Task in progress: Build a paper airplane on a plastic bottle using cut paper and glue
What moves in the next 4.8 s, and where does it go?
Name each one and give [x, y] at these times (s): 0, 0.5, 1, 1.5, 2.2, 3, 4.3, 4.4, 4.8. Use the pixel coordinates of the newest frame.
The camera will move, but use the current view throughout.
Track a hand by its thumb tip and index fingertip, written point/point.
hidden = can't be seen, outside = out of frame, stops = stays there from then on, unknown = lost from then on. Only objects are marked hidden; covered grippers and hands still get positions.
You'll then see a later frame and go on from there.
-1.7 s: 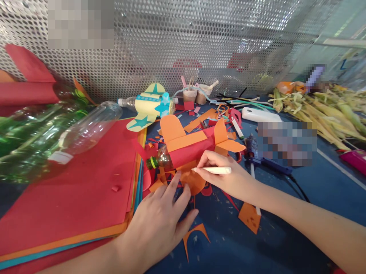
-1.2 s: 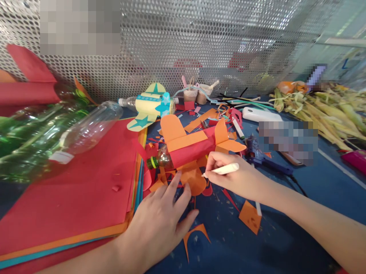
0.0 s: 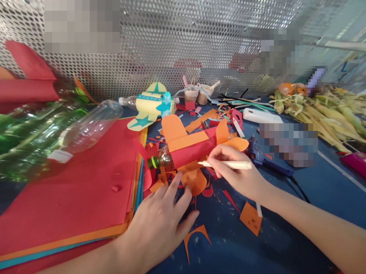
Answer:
white marker pen: [225, 164] [213, 171] [211, 171] [211, 170] [212, 171] [212, 170] [212, 170] [212, 170] [219, 175]
right hand: [209, 160]/[212, 167] [203, 168]/[207, 172] [201, 169]/[207, 173] [201, 168]/[206, 173] [203, 168]/[208, 173] [203, 166]/[207, 171] [203, 167]/[209, 172] [204, 166]/[209, 172] [203, 171]/[206, 175]

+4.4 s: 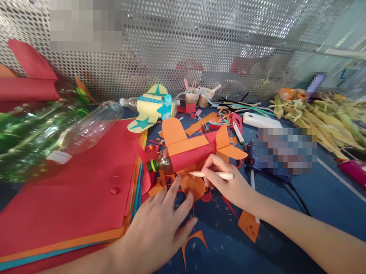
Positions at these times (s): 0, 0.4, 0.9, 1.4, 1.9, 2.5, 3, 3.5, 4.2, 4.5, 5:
white marker pen: [212, 175] [218, 181] [217, 181] [219, 178] stops

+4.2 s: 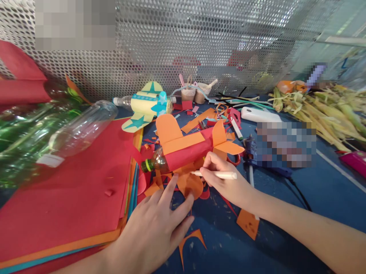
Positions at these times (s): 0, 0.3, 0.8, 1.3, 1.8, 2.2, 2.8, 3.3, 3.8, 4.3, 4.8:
white marker pen: [214, 174] [213, 174] [214, 174] [214, 175] [217, 178] [206, 179] stops
right hand: [200, 170]/[209, 174] [199, 170]/[208, 174] [201, 168]/[209, 173] [200, 170]/[208, 174] [199, 172]/[207, 176] [194, 179]/[202, 179] [194, 178]/[201, 179] [194, 177]/[200, 179] [194, 177]/[200, 179] [195, 176]/[201, 177] [195, 176]/[202, 176]

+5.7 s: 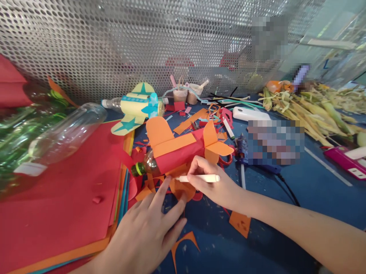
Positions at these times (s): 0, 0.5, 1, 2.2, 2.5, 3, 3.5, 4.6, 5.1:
white marker pen: [198, 179] [198, 179] [198, 179] [198, 177] [198, 178] [199, 178] [199, 177] [199, 177] [213, 176]
right hand: [187, 177]/[194, 179] [187, 178]/[195, 179] [188, 178]/[195, 179] [188, 176]/[194, 178] [189, 176]/[195, 178] [189, 176]/[195, 179] [189, 176]/[194, 178] [190, 176]/[195, 178] [198, 168]/[201, 175]

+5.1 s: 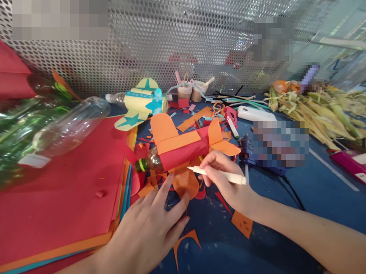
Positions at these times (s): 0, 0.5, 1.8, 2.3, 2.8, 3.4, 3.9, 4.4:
white marker pen: [217, 174] [205, 179] [204, 178] [205, 178] [205, 178] [205, 178] [207, 177] [209, 176]
right hand: [202, 166]/[205, 173] [189, 177]/[199, 179] [188, 176]/[199, 177] [190, 176]/[200, 178] [191, 176]/[200, 178] [190, 176]/[200, 178] [193, 174]/[202, 177] [195, 173]/[204, 175]

